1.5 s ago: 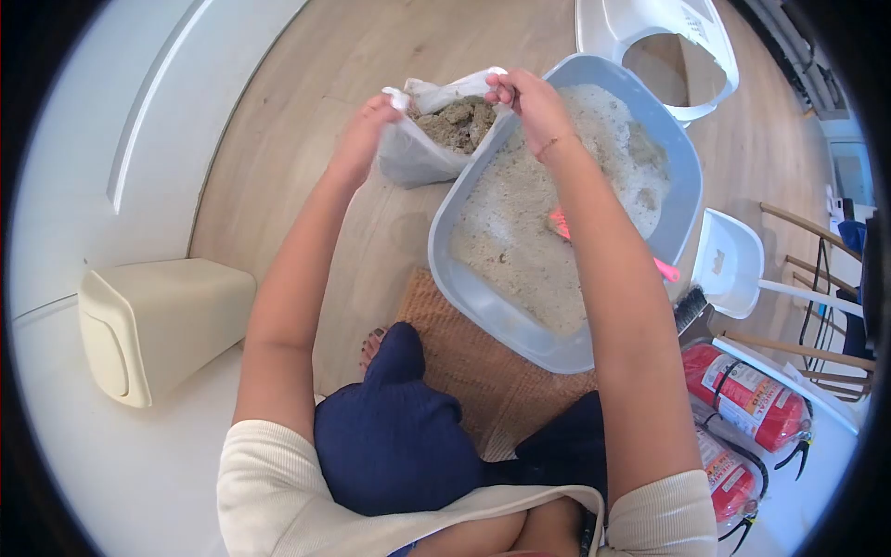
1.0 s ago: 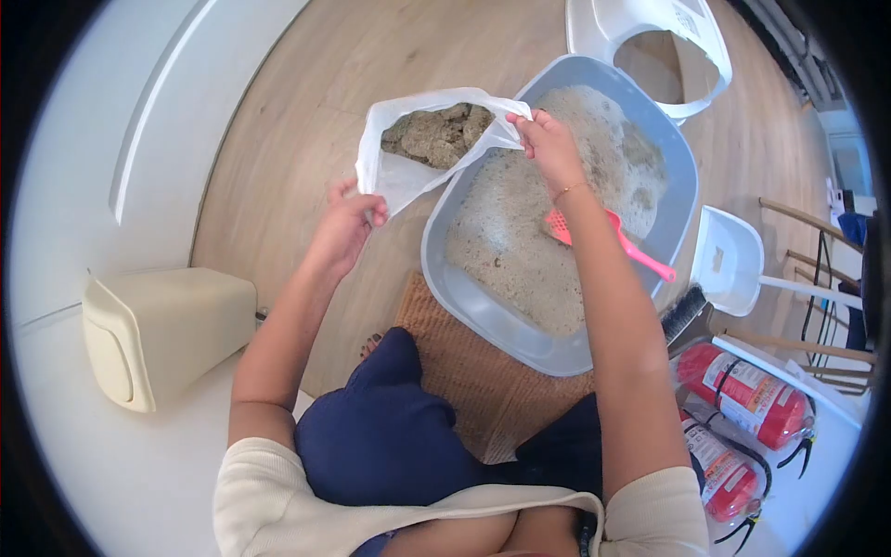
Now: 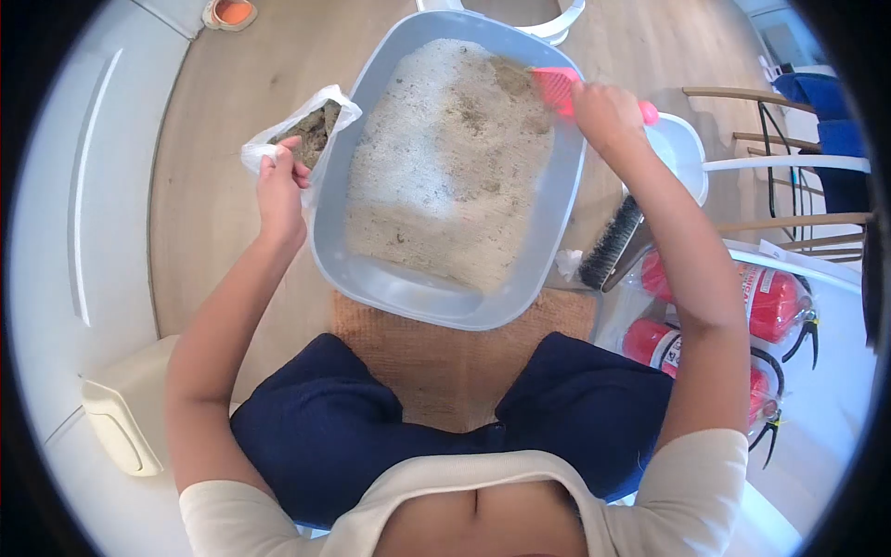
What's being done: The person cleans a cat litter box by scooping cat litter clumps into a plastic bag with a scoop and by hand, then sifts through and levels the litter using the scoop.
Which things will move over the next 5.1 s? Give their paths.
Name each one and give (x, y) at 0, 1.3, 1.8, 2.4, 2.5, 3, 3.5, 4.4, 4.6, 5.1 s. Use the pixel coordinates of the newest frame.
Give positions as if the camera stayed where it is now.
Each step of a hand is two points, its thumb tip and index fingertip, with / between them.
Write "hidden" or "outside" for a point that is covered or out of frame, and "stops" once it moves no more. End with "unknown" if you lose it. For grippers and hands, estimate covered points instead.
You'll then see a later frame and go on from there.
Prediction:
pink litter scoop: (565, 92) (494, 119) (481, 133) (464, 124) (463, 123) (482, 109) (487, 100) (457, 89) (453, 100) (464, 104)
left hand: (283, 148)/(299, 142) (290, 135)/(305, 122) (286, 131)/(301, 118) (273, 136)/(288, 122) (269, 132)/(284, 119) (268, 137)/(282, 123) (268, 135)/(283, 121) (268, 130)/(283, 115) (249, 124)/(268, 112) (242, 130)/(265, 118)
right hand: (582, 105)/(585, 101) (504, 130)/(509, 125) (491, 149)/(494, 141) (494, 142)/(488, 140) (496, 143)/(497, 137) (498, 124)/(504, 127) (514, 124)/(510, 128) (483, 112)/(483, 110) (485, 123)/(485, 118) (498, 127)/(497, 122)

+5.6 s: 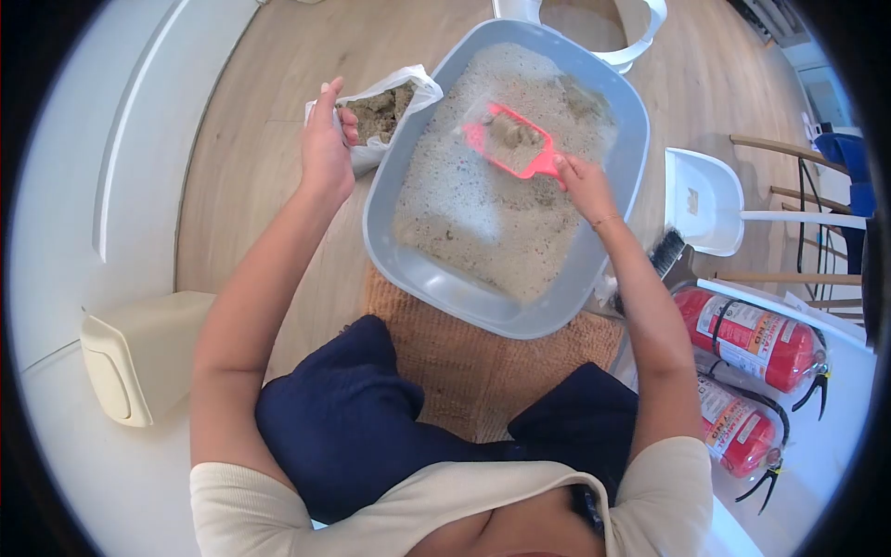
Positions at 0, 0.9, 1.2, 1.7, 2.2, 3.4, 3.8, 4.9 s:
pink litter scoop: (518, 143) (528, 162) (523, 159) (496, 204) (451, 221) (465, 232) (485, 213) (482, 215)
left hand: (327, 89)/(345, 84) (308, 90)/(330, 88) (315, 90)/(333, 84) (316, 93)/(333, 84) stops
right hand: (557, 158)/(555, 156) (574, 172)/(567, 171) (573, 169)/(564, 167) (543, 215)/(539, 200) (488, 229)/(486, 220) (498, 242)/(492, 238) (529, 223)/(524, 217) (530, 220)/(528, 216)

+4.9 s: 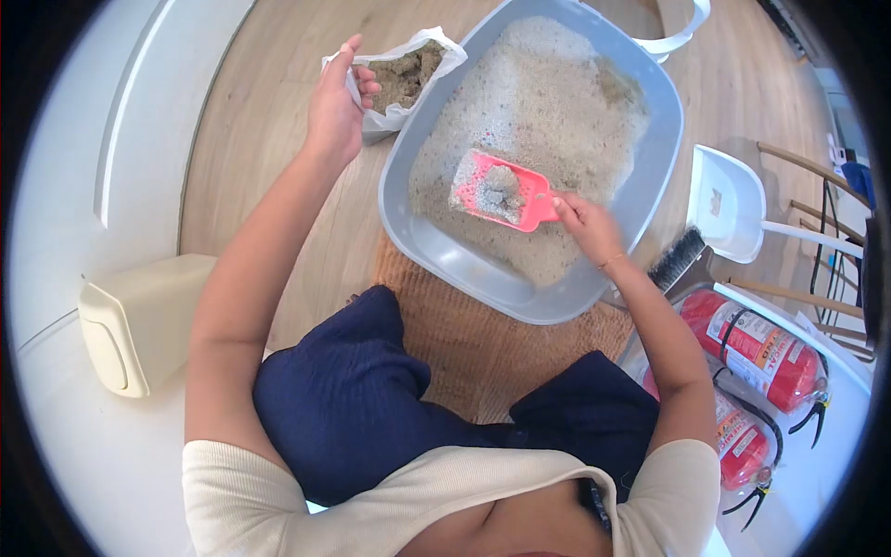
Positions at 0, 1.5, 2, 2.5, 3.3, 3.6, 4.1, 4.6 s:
white plastic bag of litter clumps: (400, 81) (369, 83) (375, 82) (395, 78) stops
pink litter scoop: (507, 192) (412, 69) (424, 47) (637, 171) (550, 198) (548, 205) (602, 159) (616, 193)
left hand: (344, 52)/(361, 44) (327, 69)/(342, 58) (336, 68)/(350, 58) (372, 85)/(390, 80) (405, 120)/(417, 105) (406, 121)/(414, 109) (408, 122)/(418, 111) (405, 122)/(417, 126)
right hand: (557, 202)/(554, 197) (416, 42)/(428, 39) (461, 43)/(473, 33) (666, 177)/(670, 170) (569, 203)/(572, 194) (579, 197)/(587, 199) (642, 183)/(642, 179) (644, 193)/(651, 192)

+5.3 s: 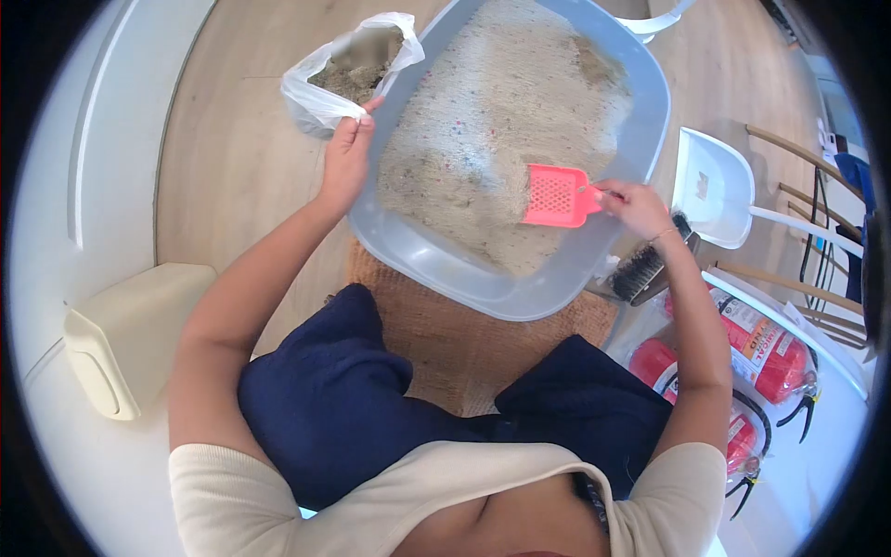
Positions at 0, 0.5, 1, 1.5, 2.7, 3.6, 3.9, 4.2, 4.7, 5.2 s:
pink litter scoop: (560, 196) (536, 193) (448, 201) (467, 175) (484, 218) (456, 190) (446, 169) (429, 178) (464, 210) (446, 194)
right hand: (600, 197)/(596, 189) (569, 202)/(571, 188) (475, 213)/(479, 197) (520, 192)/(517, 179) (517, 239)/(519, 222) (505, 210)/(503, 199) (490, 187)/(493, 177) (477, 193)/(476, 182) (504, 227)/(507, 212) (493, 214)/(490, 202)

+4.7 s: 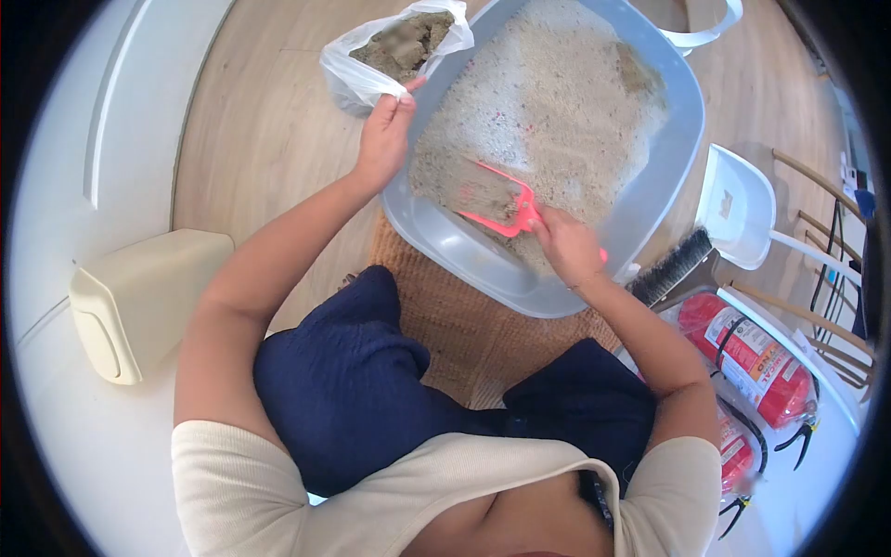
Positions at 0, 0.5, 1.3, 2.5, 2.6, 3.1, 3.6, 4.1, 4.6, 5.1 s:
pink litter scoop: (497, 201) (480, 183) (554, 181) (609, 89) (611, 87) (577, 90) (572, 79) (552, 153) (551, 154) (472, 84)
left hand: (411, 98)/(425, 90) (408, 96)/(422, 85) (410, 97)/(424, 89) (411, 99)/(424, 87) (411, 97)/(423, 87) (409, 96)/(423, 82) (353, 47)/(374, 32) (335, 49)/(360, 35) (342, 47)/(366, 34) (351, 57)/(370, 41)
right hand: (536, 223)/(539, 208) (525, 208)/(522, 196) (589, 199)/(596, 188) (632, 133)/(634, 128) (628, 127)/(637, 124) (593, 129)/(586, 131) (601, 124)/(598, 121) (605, 181)/(599, 173) (603, 187)/(601, 176) (545, 92)/(550, 95)

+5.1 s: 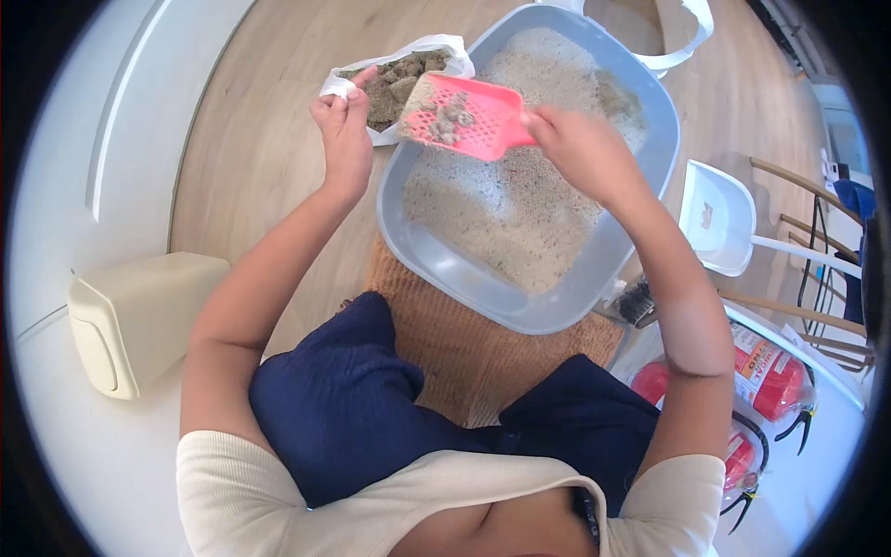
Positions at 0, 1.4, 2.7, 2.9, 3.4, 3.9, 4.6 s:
pink litter scoop: (466, 117) (654, 148) (643, 144) (644, 140) (627, 137) (630, 132) (636, 130)
left hand: (357, 90)/(374, 75) (416, 118)/(426, 98) (418, 123)/(422, 100) (418, 118)/(426, 92) stops
right hand: (530, 122)/(535, 125) (669, 188)/(673, 181) (668, 139)/(675, 151) (668, 142)/(682, 152) (641, 153)/(652, 165) (644, 142)/(654, 162) (653, 138)/(667, 148)

